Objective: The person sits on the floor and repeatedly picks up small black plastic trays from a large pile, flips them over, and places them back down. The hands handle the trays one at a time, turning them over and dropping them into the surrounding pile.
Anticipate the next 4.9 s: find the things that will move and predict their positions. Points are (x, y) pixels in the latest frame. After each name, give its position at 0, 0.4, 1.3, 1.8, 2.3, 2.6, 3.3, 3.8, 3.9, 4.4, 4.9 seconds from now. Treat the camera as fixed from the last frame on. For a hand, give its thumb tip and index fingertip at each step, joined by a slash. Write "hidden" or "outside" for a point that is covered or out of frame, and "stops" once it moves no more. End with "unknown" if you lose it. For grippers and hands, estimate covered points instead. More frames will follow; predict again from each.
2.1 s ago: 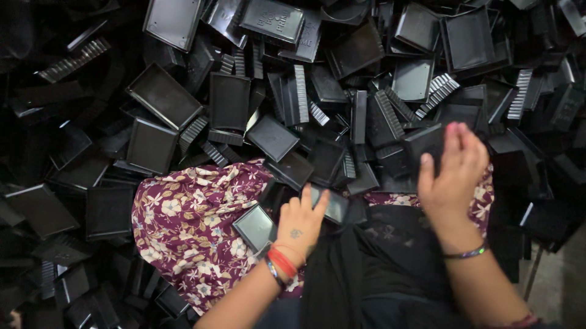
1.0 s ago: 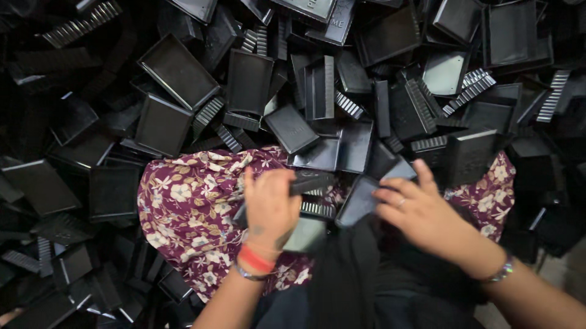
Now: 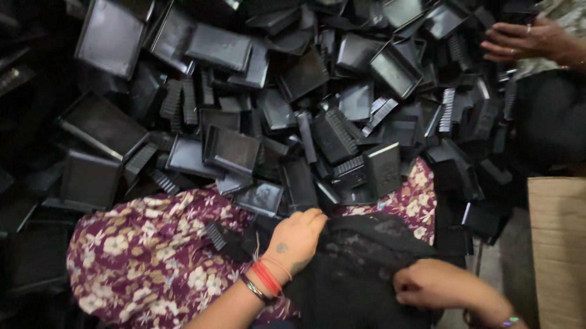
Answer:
black embossed plastic lid: hidden hidden (376, 166) (353, 200) (332, 226) (327, 220) (317, 227) (317, 225) (308, 225) hidden hidden
black ribbed plastic tray: hidden hidden hidden (326, 196) (308, 229) (308, 235) (313, 233) (312, 219) (305, 216) hidden hidden
left hand: (317, 232)/(323, 220) (338, 184)/(333, 179) (274, 184)/(274, 171) (315, 214)/(303, 170) (334, 258)/(306, 191) (337, 263)/(303, 188) (318, 243)/(294, 205) (313, 254)/(300, 232) (305, 254)/(295, 229) (245, 187)/(243, 173) (126, 215)/(115, 200)
right hand: (403, 296)/(398, 289) (314, 190)/(318, 180) (387, 190)/(409, 158) (365, 221)/(358, 192) (343, 243)/(335, 212) (347, 243)/(335, 212) (327, 246)/(338, 202) (343, 229)/(340, 206) (337, 232)/(335, 212) (306, 146)/(303, 112) (398, 202)/(417, 183)

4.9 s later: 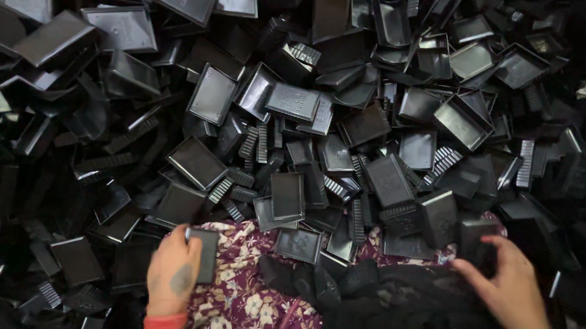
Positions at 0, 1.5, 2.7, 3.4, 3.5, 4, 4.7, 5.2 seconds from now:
black plastic tray: hidden hidden (221, 133) (278, 152) (287, 156) (338, 183) hidden hidden
black plastic lid: hidden hidden (319, 168) (327, 180) (330, 183) (307, 181) (325, 264) (321, 260)
left hand: (196, 235)/(189, 220) (236, 148)/(211, 125) (200, 155)/(234, 120) (290, 176)/(267, 127) (296, 179)/(280, 130) (334, 197)/(321, 151) (290, 167)/(285, 159) (279, 166)/(272, 155)
right hand: (464, 256)/(488, 237) (361, 239)/(361, 207) (389, 154)/(383, 145) (357, 185)/(368, 171) (357, 188)/(367, 172) (361, 194)/(361, 167) (371, 241)/(363, 215) (367, 125)/(370, 114)

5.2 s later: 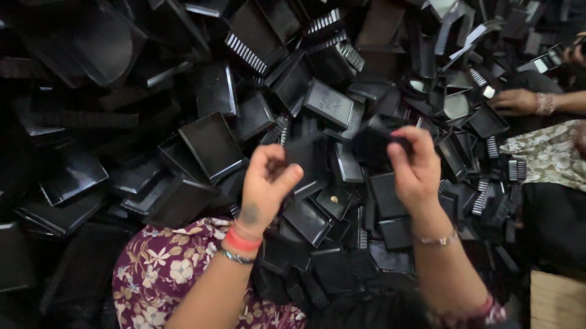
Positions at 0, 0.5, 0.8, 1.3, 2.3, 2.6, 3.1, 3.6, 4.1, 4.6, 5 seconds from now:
black plastic tray: (307, 160) (293, 170) (297, 172) (315, 184) hidden hidden hidden hidden hidden hidden hidden
black plastic lid: (375, 146) (333, 184) (345, 174) (330, 199) (375, 125) hidden hidden hidden hidden hidden hidden
black ribbed plastic tray: hidden hidden hidden hidden hidden (297, 167) (308, 164) (331, 152) (342, 192) hidden hidden
black plastic lid: hidden hidden hidden hidden hidden (346, 185) (347, 181) (346, 188) (345, 196) (330, 266) (330, 266)
black embossed plastic tray: (329, 103) (329, 103) (329, 103) (329, 103) (329, 103) (329, 103) (329, 103) (329, 103) (329, 103) (329, 103) (332, 136)
left hand: (295, 168)/(286, 154) (248, 150)/(300, 141) (277, 160)/(288, 135) (315, 196)/(317, 160) (287, 158)/(287, 139) (312, 197)/(331, 170) (325, 188)/(299, 142) (343, 169)/(335, 135) (336, 192)/(334, 176) (308, 168)/(315, 145) (319, 160)/(313, 149)
right hand: (383, 145)/(386, 135) (315, 202)/(347, 163) (334, 190)/(356, 159) (329, 221)/(335, 182) (388, 145)/(386, 122) (358, 210)/(349, 179) (346, 204)/(357, 179) (372, 163)/(365, 145) (349, 217)/(359, 185) (417, 153)/(421, 140) (403, 149)/(413, 129)

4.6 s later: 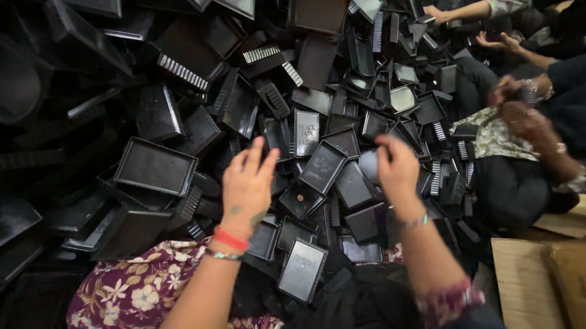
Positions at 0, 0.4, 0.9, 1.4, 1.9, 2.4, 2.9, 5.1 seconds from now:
black embossed plastic tray: (306, 133) (281, 141) (287, 176) (294, 191) (292, 193) (313, 190) hidden hidden
black plastic lid: hidden (371, 126) (320, 194) (325, 200) (322, 195) (317, 190) hidden hidden
left hand: (270, 175)/(272, 152) (277, 166)/(270, 156) (267, 166)/(273, 153) (301, 211)/(296, 163) (305, 218)/(300, 163) (302, 202)/(298, 175) (271, 177)/(272, 158) unknown
right hand: (371, 146)/(373, 133) (359, 143)/(364, 124) (322, 212)/(331, 176) (330, 217)/(324, 188) (328, 211)/(321, 186) (327, 205)/(327, 184) (276, 139)/(286, 106) unknown

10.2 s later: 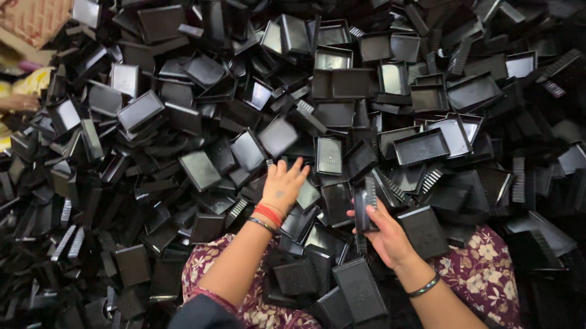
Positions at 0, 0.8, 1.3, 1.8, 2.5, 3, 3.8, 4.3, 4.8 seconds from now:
black ribbed plastic tray: (364, 206) (366, 198) (349, 206) (334, 207) (325, 303) stops
black embossed plastic lid: hidden (264, 189) (264, 189) (264, 189) (273, 186) (258, 173) stops
black plastic lid: hidden hidden hidden hidden (339, 207) (347, 217) stops
black ribbed plastic tray: hidden hidden hidden hidden (309, 239) (329, 219) (321, 222) (318, 217) (323, 219)
left hand: (299, 175)/(308, 157) (304, 237)/(323, 217) (341, 211)/(331, 192) (330, 209)/(316, 189) (265, 179)/(256, 169) (329, 211)/(324, 193) (324, 240)/(326, 190) (329, 240)/(314, 189) (340, 247)/(326, 191)
right hand: (370, 206)/(358, 193) (375, 200)/(359, 194) (358, 220)/(349, 198) (338, 248)/(345, 205) (354, 215)/(343, 217) (356, 239)/(345, 207) (351, 232)/(344, 208) (357, 236)/(347, 209) (362, 238)/(346, 215)

